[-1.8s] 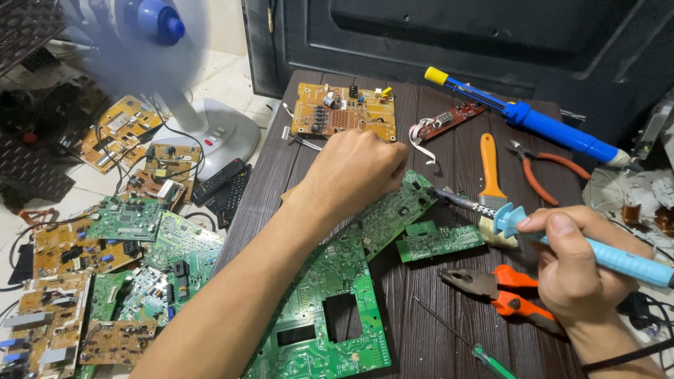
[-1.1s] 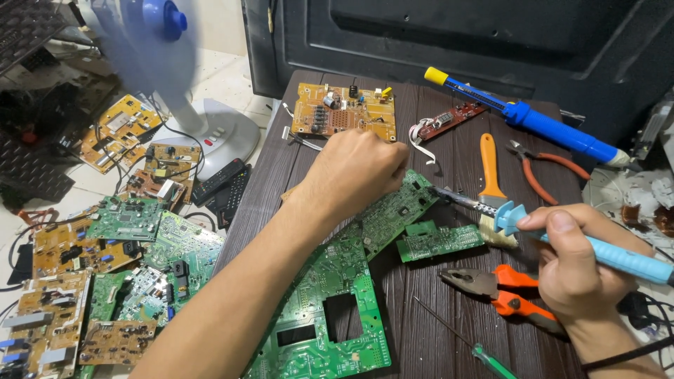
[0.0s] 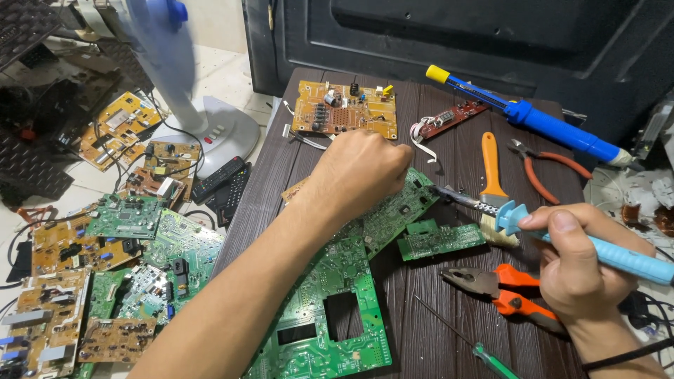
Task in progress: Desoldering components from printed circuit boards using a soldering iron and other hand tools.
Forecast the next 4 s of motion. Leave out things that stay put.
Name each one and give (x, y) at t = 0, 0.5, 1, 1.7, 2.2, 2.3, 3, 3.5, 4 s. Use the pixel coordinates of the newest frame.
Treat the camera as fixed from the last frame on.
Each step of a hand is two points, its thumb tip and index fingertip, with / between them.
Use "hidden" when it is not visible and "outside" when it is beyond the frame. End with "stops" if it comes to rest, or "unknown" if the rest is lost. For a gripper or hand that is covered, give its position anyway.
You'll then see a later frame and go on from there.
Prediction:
light blue soldering iron: (555, 235) (554, 234) (553, 235) (552, 234) (551, 234) (550, 234) (560, 232) (574, 234) (597, 233)
left hand: (389, 161)/(381, 171) (388, 160)/(381, 175) (389, 164)/(384, 177) (387, 162)/(382, 176) (389, 161)/(383, 177) (389, 162)/(383, 177) (388, 160)/(383, 176) (398, 159)/(389, 169) (407, 168)/(413, 169)
right hand: (561, 214)/(532, 221) (560, 214)/(531, 222) (559, 216)/(530, 221) (558, 215)/(530, 220) (560, 212)/(532, 220) (559, 214)/(532, 220) (574, 213)/(544, 217) (588, 217)/(547, 220) (604, 210)/(565, 212)

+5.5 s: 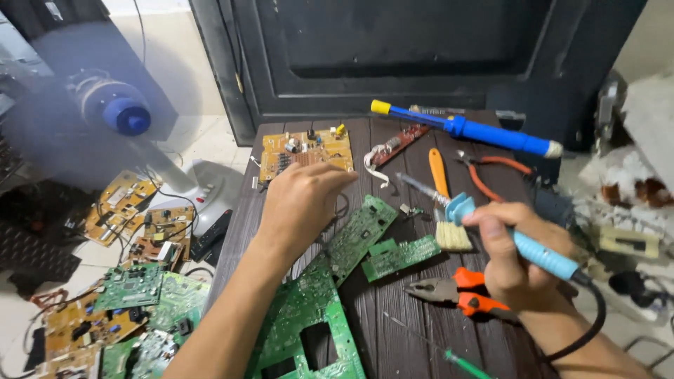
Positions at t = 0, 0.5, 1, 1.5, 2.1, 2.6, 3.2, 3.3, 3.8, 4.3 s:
light blue soldering iron: (493, 226) (486, 239) (478, 245) (484, 238) (482, 244) (475, 244) stops
left hand: (339, 181)/(357, 177) (360, 187)/(366, 184) (364, 194)/(367, 190) (369, 197)/(367, 194) (370, 197)/(366, 195) (370, 199)/(367, 195) (370, 201)/(368, 197) (370, 201)/(369, 198) stops
right hand: (492, 217)/(471, 219) (482, 228)/(461, 234) (471, 231)/(452, 242) (478, 227)/(459, 236) (477, 229)/(458, 238) (471, 231)/(454, 238) stops

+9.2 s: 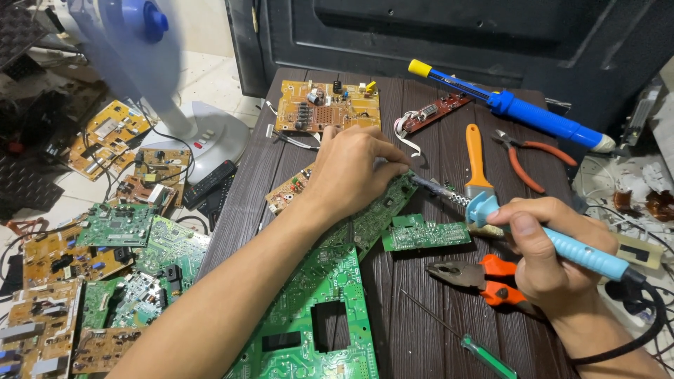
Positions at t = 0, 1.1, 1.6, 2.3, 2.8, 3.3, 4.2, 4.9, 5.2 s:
light blue soldering iron: (522, 225) (543, 217) (549, 214) (557, 226) (548, 246) (559, 249) (561, 228) (551, 232) (543, 234)
large green circuit board with cutouts: (309, 315) (309, 315) (309, 315) (309, 315) (309, 315) (308, 323) (286, 328) (334, 340) (350, 344)
left hand: (406, 167)/(410, 165) (396, 153)/(379, 162) (394, 176)/(395, 169) (404, 135)/(393, 156) (331, 267)/(336, 219) outside/(326, 258) outside/(353, 247) unknown
right hand: (523, 211)/(498, 218) (549, 205)/(523, 205) (549, 202)/(521, 202) (548, 207)/(518, 222) (543, 223)/(512, 242) (557, 231)/(520, 239) (555, 226)/(529, 218) (547, 228)/(522, 217) (542, 222)/(520, 213)

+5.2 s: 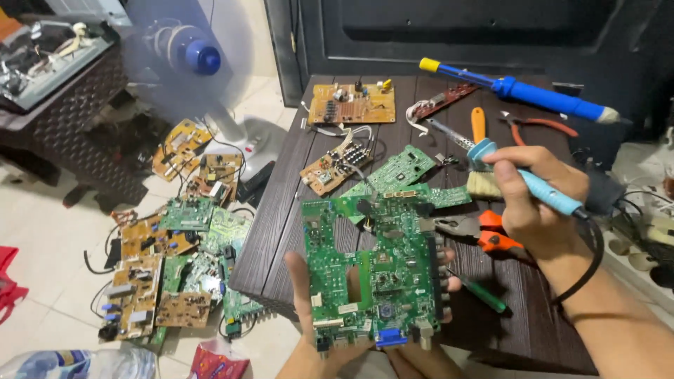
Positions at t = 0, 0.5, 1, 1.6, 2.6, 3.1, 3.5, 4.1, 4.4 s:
light blue soldering iron: (508, 171) (506, 167) (505, 169) (505, 166) (506, 170) (505, 170) (527, 169) (510, 173) (511, 172)
large green circuit board with cutouts: (354, 253) (375, 266) (360, 270) (398, 268) (387, 270) (391, 267) (402, 270) (401, 265) (387, 269)
right hand: (503, 159)/(491, 157) (500, 160)/(488, 158) (503, 161)/(488, 160) (504, 160)/(490, 157) (497, 153)/(490, 151) (499, 157)/(487, 155) (523, 150)/(509, 148) (498, 157)/(489, 157) (499, 160)/(491, 158)

